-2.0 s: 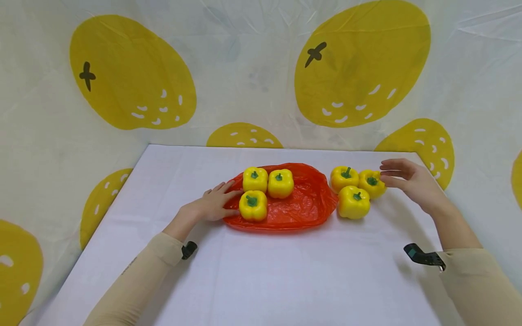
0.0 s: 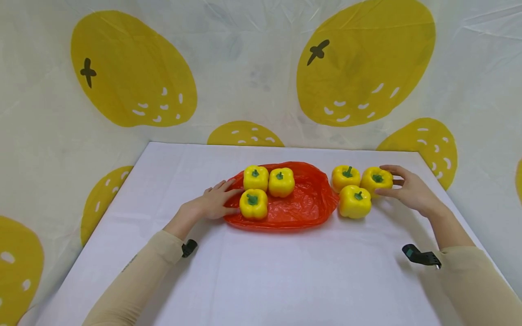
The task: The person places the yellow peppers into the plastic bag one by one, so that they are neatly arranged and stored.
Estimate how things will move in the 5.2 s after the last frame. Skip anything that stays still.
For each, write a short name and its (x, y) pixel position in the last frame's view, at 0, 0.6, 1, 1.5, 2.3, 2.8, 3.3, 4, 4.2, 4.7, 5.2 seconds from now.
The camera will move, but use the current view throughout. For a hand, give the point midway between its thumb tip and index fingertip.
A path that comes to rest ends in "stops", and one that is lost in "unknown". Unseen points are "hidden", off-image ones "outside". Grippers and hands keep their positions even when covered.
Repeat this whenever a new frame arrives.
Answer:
yellow bell pepper: (377, 181) (386, 174) (387, 168) (378, 163) (344, 169) (318, 181) (301, 195) (285, 204) stops
right hand: (383, 179) (394, 172) (396, 166) (385, 163) (351, 167) (325, 180) (307, 194) (290, 204) (288, 205) (287, 206) (292, 205)

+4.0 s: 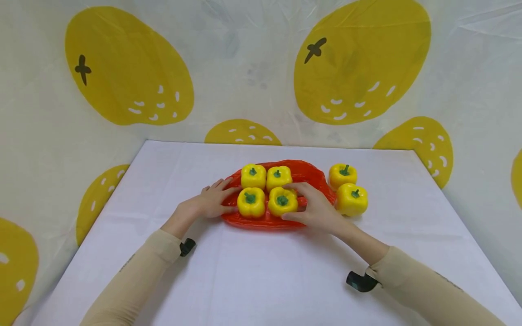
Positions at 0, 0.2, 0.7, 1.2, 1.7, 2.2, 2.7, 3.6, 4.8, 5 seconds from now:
yellow bell pepper: (352, 199) (352, 199) (352, 199) (352, 199) (352, 199) (352, 199) (352, 199) (360, 201) (342, 218) (345, 214)
right hand: (288, 202) (286, 204) (284, 204) (289, 203) (303, 197) (333, 183) (356, 181) (366, 186) (349, 212) (351, 208)

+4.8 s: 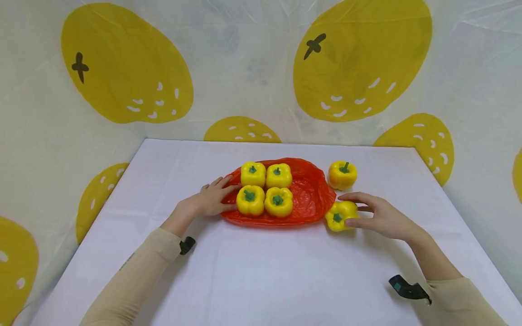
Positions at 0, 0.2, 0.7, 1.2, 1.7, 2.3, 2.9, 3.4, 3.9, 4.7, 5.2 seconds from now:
yellow bell pepper: (342, 216) (344, 212) (349, 204) (355, 196) (352, 181) (326, 170) (312, 177) (308, 178) (307, 179) stops
right hand: (348, 210) (351, 206) (358, 202) (364, 194) (364, 179) (337, 167) (323, 174) (319, 177) stops

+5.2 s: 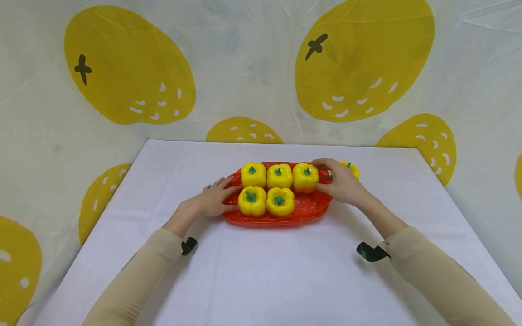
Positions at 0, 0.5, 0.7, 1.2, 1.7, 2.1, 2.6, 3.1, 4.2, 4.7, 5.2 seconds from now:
yellow bell pepper: (347, 173) (347, 173) (347, 173) (347, 173) (347, 173) (344, 176) (345, 176) (349, 176) (353, 168) (338, 171) (326, 178)
right hand: (319, 174) (330, 170) (338, 167) (352, 164) (351, 167) (348, 169) (349, 172) (353, 173) (355, 166) (341, 169) (328, 175)

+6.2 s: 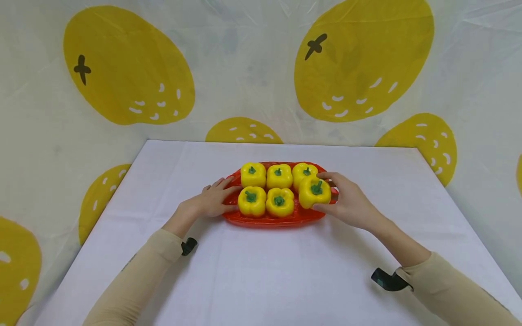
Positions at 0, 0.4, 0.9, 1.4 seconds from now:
right hand: (322, 192) (319, 196) (316, 200) (317, 201)

